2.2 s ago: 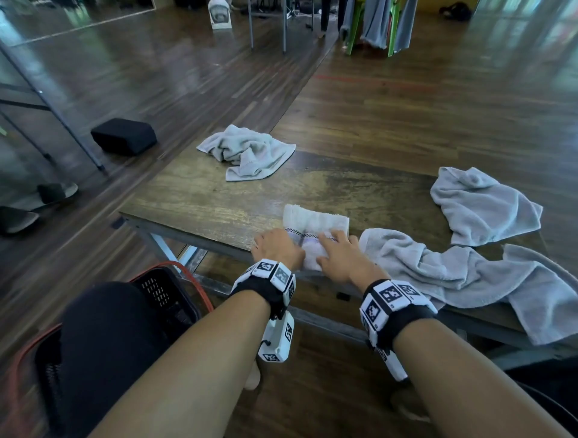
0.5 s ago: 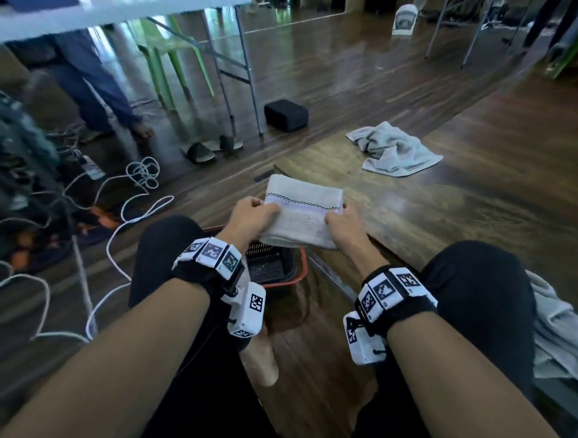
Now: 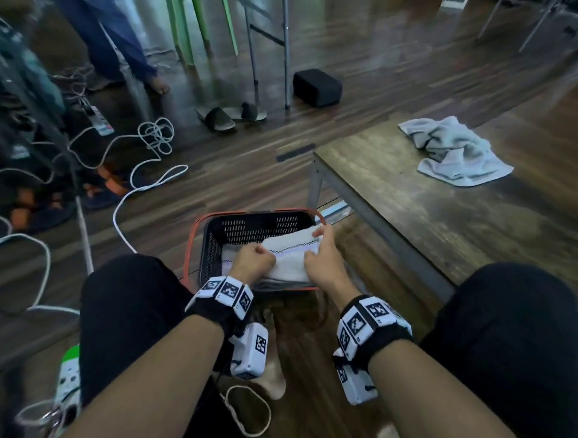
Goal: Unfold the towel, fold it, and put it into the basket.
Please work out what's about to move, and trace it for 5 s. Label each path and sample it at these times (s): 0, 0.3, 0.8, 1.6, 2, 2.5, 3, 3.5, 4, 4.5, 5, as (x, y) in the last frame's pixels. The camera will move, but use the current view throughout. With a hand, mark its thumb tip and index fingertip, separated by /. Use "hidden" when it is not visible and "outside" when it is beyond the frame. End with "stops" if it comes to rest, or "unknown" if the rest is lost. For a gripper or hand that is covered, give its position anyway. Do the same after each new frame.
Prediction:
folded white towel with checkered stripe: (291, 255) (280, 255) (279, 251) (290, 259) (290, 259) hidden hidden hidden hidden hidden hidden
left hand: (272, 260)/(272, 262) (265, 252)/(259, 256) (268, 258)/(267, 265) (281, 236)/(277, 242) (331, 215)/(331, 223) (422, 217)/(417, 227) (540, 281)/(533, 289) outside outside outside outside
right hand: (311, 254)/(311, 236) (296, 255)/(293, 247) (281, 246)/(289, 246) (298, 220)/(300, 226) (354, 212)/(355, 227) (492, 203)/(486, 222) outside outside outside outside outside

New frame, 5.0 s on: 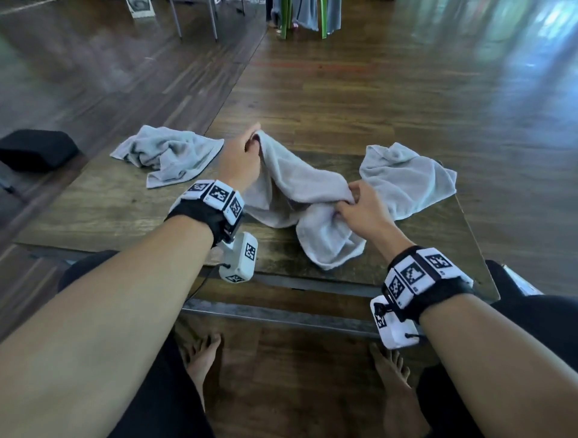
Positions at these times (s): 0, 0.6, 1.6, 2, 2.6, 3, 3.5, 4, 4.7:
light grey towel with checkered stripe: (305, 194) (281, 191) (283, 186) (287, 186) (281, 192) (284, 198) (286, 200) (282, 193) (282, 195)
left hand: (254, 143)/(261, 127) (303, 257)/(312, 226) (295, 193)/(289, 199) (287, 200)/(286, 197) (264, 157)/(264, 172) (269, 177)/(264, 184) (255, 179)/(261, 180) (234, 180)/(246, 176) (248, 189)/(247, 197)
right hand: (337, 203)/(343, 196) (326, 258)/(336, 243) (325, 236)/(330, 232) (347, 207)/(350, 217) (345, 218)/(346, 223) (353, 233)/(342, 224) (353, 242)/(348, 236) (363, 224)/(352, 221) (345, 216)/(338, 214)

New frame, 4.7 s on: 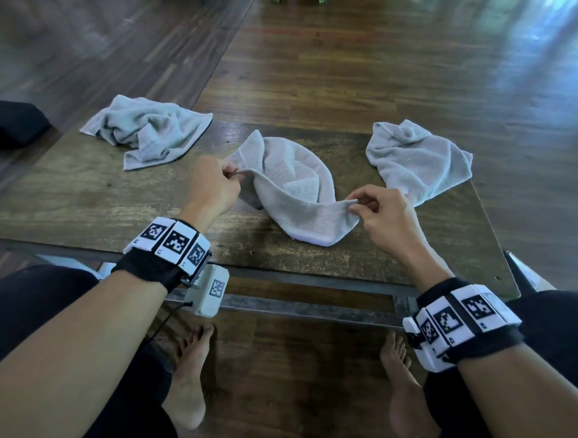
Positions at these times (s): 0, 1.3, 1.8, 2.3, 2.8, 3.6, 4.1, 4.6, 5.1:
light grey towel with checkered stripe: (294, 190) (282, 180) (283, 209) (285, 198) (302, 38) (313, 71) (315, 44) (312, 73) (296, 149)
left hand: (241, 173)/(240, 182) (202, 131)/(199, 154) (248, 182)/(246, 186) (268, 173)/(265, 181) outside outside/(235, 8) outside (221, 11)/(218, 25) (199, 133)/(192, 148)
right hand: (354, 205)/(346, 203) (367, 151)/(359, 156) (330, 191)/(328, 201) (306, 179)/(310, 182) outside (407, 22)/(403, 21) outside (406, 51)/(403, 53) (401, 149)/(396, 155)

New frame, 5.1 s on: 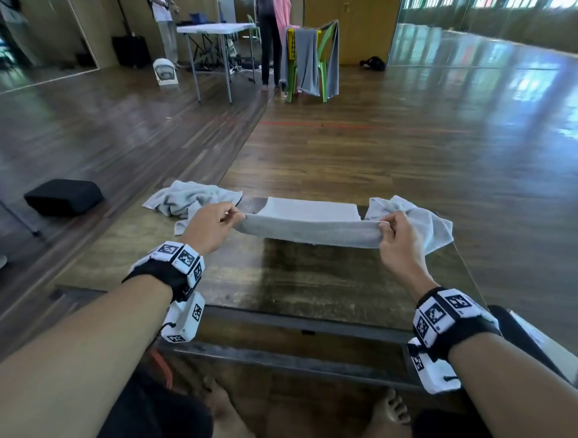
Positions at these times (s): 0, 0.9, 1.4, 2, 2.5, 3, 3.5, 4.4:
light grey towel with checkered stripe: (310, 222) (309, 249) (310, 285) (315, 258) (313, 263) (312, 255) (307, 270) (311, 276)
left hand: (244, 212)/(237, 222) (244, 239)/(246, 247) (252, 286)/(242, 298) (259, 210)/(255, 211) (271, 216)/(267, 217) (261, 226)/(258, 224) (247, 280)/(248, 278) (245, 277)/(250, 267)
right hand: (385, 222)/(382, 227) (399, 245)/(393, 247) (378, 282)/(377, 288) (369, 198)/(368, 202) (349, 214)/(348, 218) (355, 221)/(359, 221) (362, 285)/(362, 289) (374, 279)/(377, 271)

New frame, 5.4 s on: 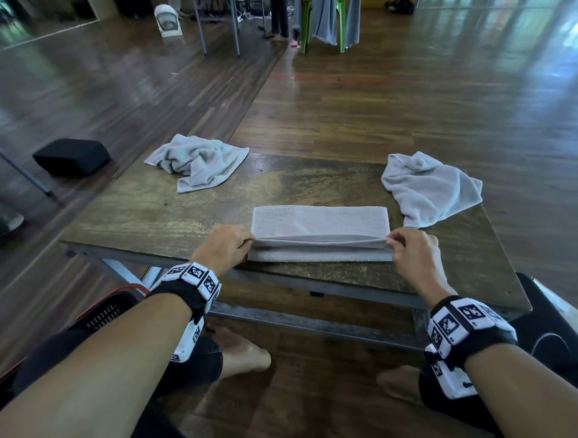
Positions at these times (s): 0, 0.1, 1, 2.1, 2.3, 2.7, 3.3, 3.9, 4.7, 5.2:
left hand: (251, 242)/(253, 243) (251, 242)/(254, 243) (252, 251)/(256, 250) (246, 238)/(249, 241) (250, 211)/(250, 211) (251, 242)/(254, 243) (252, 222)/(246, 220) (252, 249)/(246, 244) (253, 257)/(249, 257) (256, 259)/(253, 263)
right hand: (391, 238)/(388, 241) (391, 239)/(387, 243) (380, 257)/(378, 247) (392, 235)/(385, 228) (395, 207)/(386, 202) (392, 241)/(392, 254) (388, 220)/(392, 214) (387, 246)/(393, 237) (388, 250)/(390, 244) (386, 257)/(388, 259)

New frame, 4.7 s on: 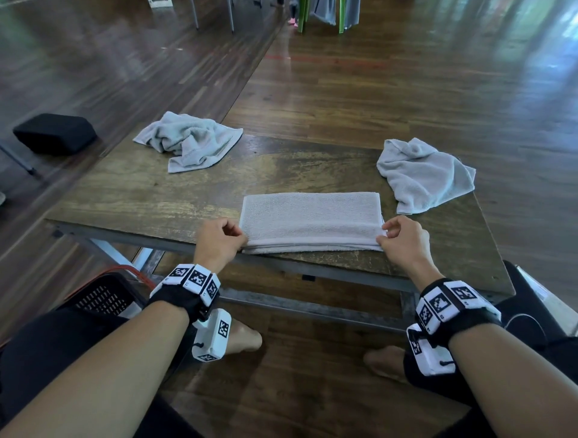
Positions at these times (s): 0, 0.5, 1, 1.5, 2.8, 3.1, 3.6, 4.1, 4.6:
light grey towel with checkered stripe: (312, 221) (311, 222) (313, 223) (312, 223) (316, 203) (327, 153) (322, 144) (316, 217) (317, 205)
left hand: (246, 240)/(243, 239) (250, 242)/(246, 245) (248, 240)/(245, 244) (243, 241)/(246, 241) (235, 151)/(236, 158) (239, 68)/(241, 78) (232, 126)/(238, 132) (238, 212)/(237, 221) (256, 167)/(256, 177)
right hand: (381, 235)/(383, 229) (379, 242)/(381, 243) (386, 241)/(387, 240) (378, 249)/(377, 247) (399, 159)/(398, 167) (426, 74)/(425, 79) (419, 151)/(415, 156) (388, 223)/(387, 228) (381, 181)/(379, 189)

